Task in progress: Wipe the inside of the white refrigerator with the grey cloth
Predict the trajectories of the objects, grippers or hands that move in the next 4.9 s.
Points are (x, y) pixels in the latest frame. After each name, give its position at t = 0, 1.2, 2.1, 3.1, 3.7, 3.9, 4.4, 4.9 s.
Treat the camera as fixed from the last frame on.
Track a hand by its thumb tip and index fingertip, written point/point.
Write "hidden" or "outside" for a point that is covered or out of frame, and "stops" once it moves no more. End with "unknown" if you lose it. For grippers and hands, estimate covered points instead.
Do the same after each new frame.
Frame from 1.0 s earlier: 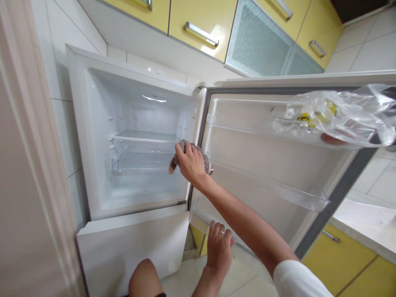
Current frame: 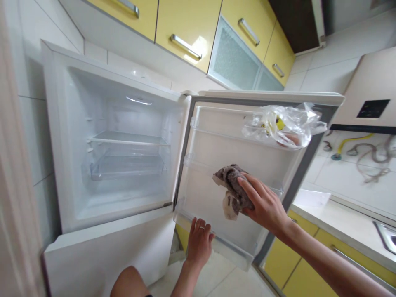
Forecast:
grey patterned cloth: (234, 189) (351, 229) (232, 173) (195, 151) (234, 165) (252, 170) (268, 174) (234, 173)
right hand: (245, 198)/(237, 179) (346, 228)/outside (219, 170)/(215, 171) (193, 145)/(186, 142) (238, 163)/(223, 158) (261, 168)/(244, 158) (282, 179)/(267, 159) (229, 173)/(216, 161)

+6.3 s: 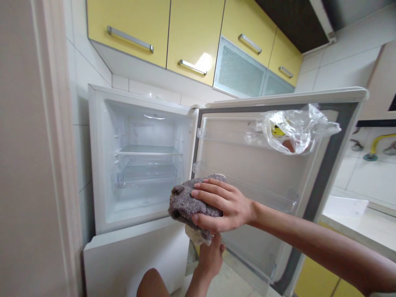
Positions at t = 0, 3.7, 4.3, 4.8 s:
grey patterned cloth: (194, 206) (203, 144) (260, 153) (307, 165)
left hand: (219, 247)/(221, 241) (203, 142)/(197, 137) (257, 161)/(272, 151) (318, 164)/(317, 160)
right hand: (200, 221)/(195, 219) (311, 166)/(317, 154) (311, 164)/(315, 156) (311, 165)/(313, 159)

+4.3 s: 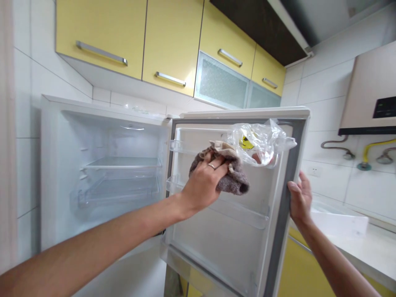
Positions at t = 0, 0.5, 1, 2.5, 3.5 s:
grey patterned cloth: (223, 170) (276, 185) (232, 175) (207, 142) (184, 138)
left hand: (220, 180)/(235, 167) (286, 184)/(287, 179) (220, 169)/(229, 168) (209, 142)/(215, 140) (182, 129)/(189, 128)

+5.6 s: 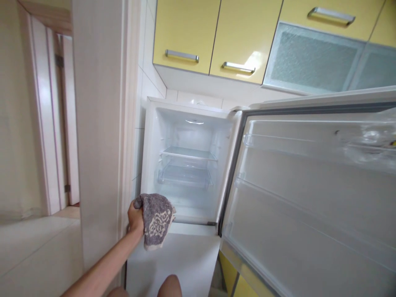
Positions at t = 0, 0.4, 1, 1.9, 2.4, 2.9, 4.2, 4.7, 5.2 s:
grey patterned cloth: hidden (160, 227) (167, 219) (159, 227) (175, 218) (186, 213) hidden hidden (160, 200)

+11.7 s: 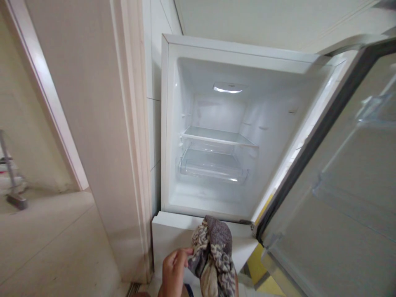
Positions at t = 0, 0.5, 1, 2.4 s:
grey patterned cloth: (212, 254) (225, 248) (241, 239) (181, 159)

